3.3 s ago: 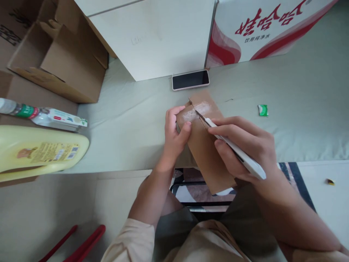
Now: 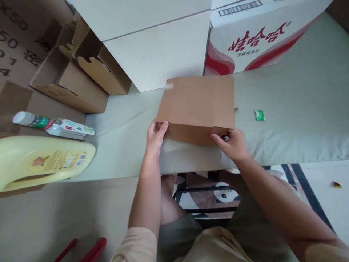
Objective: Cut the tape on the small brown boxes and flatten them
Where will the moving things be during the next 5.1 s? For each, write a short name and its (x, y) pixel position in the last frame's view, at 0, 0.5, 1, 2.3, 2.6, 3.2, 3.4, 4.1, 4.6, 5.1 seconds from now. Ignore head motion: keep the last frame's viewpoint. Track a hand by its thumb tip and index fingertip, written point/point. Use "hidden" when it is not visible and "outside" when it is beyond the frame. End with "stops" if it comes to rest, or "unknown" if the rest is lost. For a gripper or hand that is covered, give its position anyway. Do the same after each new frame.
small brown cardboard box: (196, 109) (198, 121) (175, 122) hidden outside hidden hidden hidden hidden hidden
small brown cardboard box: (70, 79) (70, 79) (70, 79) (70, 79) (70, 79) (70, 79) (70, 79) (99, 95) (188, 130) (184, 136)
right hand: (210, 134)/(215, 133) (242, 125)/(234, 127) (222, 136)/(221, 137) unknown

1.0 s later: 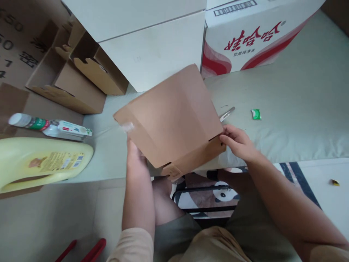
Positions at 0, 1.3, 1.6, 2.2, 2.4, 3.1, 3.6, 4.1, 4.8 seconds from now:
small brown cardboard box: (172, 122) hidden outside hidden hidden hidden hidden hidden hidden
small brown cardboard box: (65, 82) (65, 82) (65, 82) (65, 82) (65, 82) (95, 96) (183, 131) (181, 136) (180, 140)
left hand: (137, 118)/(149, 119) (146, 121)/(154, 122) (148, 119)/(156, 121) (114, 132)/(120, 135) (102, 137)/(104, 140) (67, 156)/(89, 148) (107, 130)/(124, 120) (135, 117)/(141, 127) (153, 122)/(158, 117)

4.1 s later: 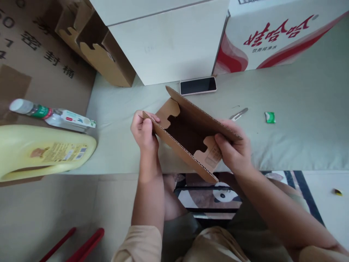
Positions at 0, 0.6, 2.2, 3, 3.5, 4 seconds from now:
white utility knife: (238, 114) (238, 114) (238, 114) (231, 121) (230, 115) (263, 147)
small brown cardboard box: (188, 135) (188, 139) (206, 110) (188, 125) (191, 126) (197, 122)
left hand: (145, 112)/(150, 122) (163, 119)/(168, 113) (181, 122)/(184, 135) (169, 125)/(174, 110) (169, 125)/(174, 111) (176, 124)/(180, 108)
right hand: (216, 134)/(214, 123) (210, 159)/(202, 150) (229, 145)/(218, 121) (223, 126)/(217, 119) (224, 126)/(230, 125) (245, 172)/(232, 155)

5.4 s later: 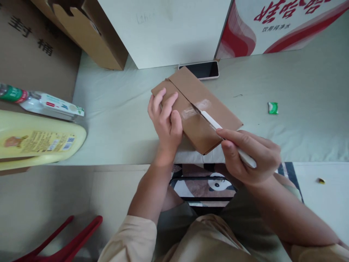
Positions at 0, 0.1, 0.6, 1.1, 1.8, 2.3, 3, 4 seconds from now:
white utility knife: (225, 136) (225, 135) (234, 143) (233, 142) (235, 139) (233, 118) (232, 108) hidden
small brown cardboard box: (196, 111) (197, 111) (198, 113) (197, 112) (198, 112) (196, 112) (178, 110) (199, 100)
left hand: (173, 110)/(176, 94) (172, 110)/(176, 95) (172, 112)/(177, 95) (174, 111)/(177, 95) (172, 112)/(176, 96) (170, 113)/(173, 96) (152, 110)/(155, 94) (155, 102)/(153, 115)
right hand: (220, 140)/(212, 137) (221, 139)/(211, 137) (233, 146)/(223, 140) (232, 143)/(221, 142) (232, 140)/(222, 139) unknown

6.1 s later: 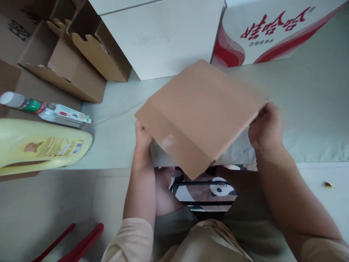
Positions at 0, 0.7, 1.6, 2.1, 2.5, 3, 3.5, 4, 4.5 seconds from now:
small brown cardboard box: (201, 116) (196, 117) (213, 118) (275, 70) outside hidden hidden hidden hidden
small brown cardboard box: (64, 64) (64, 64) (64, 64) (64, 64) (64, 64) (64, 64) (64, 64) (89, 70) (186, 121)
left hand: (162, 117)/(155, 119) (165, 121)/(158, 112) (143, 108)/(150, 117) (156, 114)/(159, 119) (162, 115)/(164, 120) (151, 118)/(154, 124) (125, 121)/(127, 128) (120, 120)/(121, 129) (106, 118)/(123, 107)
right hand: (262, 106)/(245, 106) (225, 119)/(227, 108) (249, 117)/(248, 113) unknown

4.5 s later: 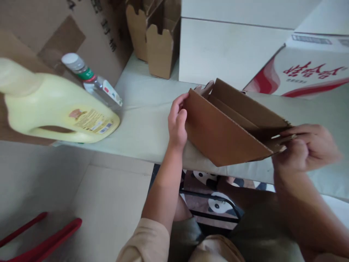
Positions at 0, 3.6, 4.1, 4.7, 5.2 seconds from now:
white utility knife: (255, 134) (255, 134) (255, 134) (254, 134) (321, 119)
small brown cardboard box: (232, 125) (226, 123) (210, 129) (213, 128) (218, 126)
right hand: (300, 138)/(282, 148) (265, 141)/(249, 123) (251, 150)/(237, 133) (246, 134)/(250, 129) (298, 121)/(292, 112)

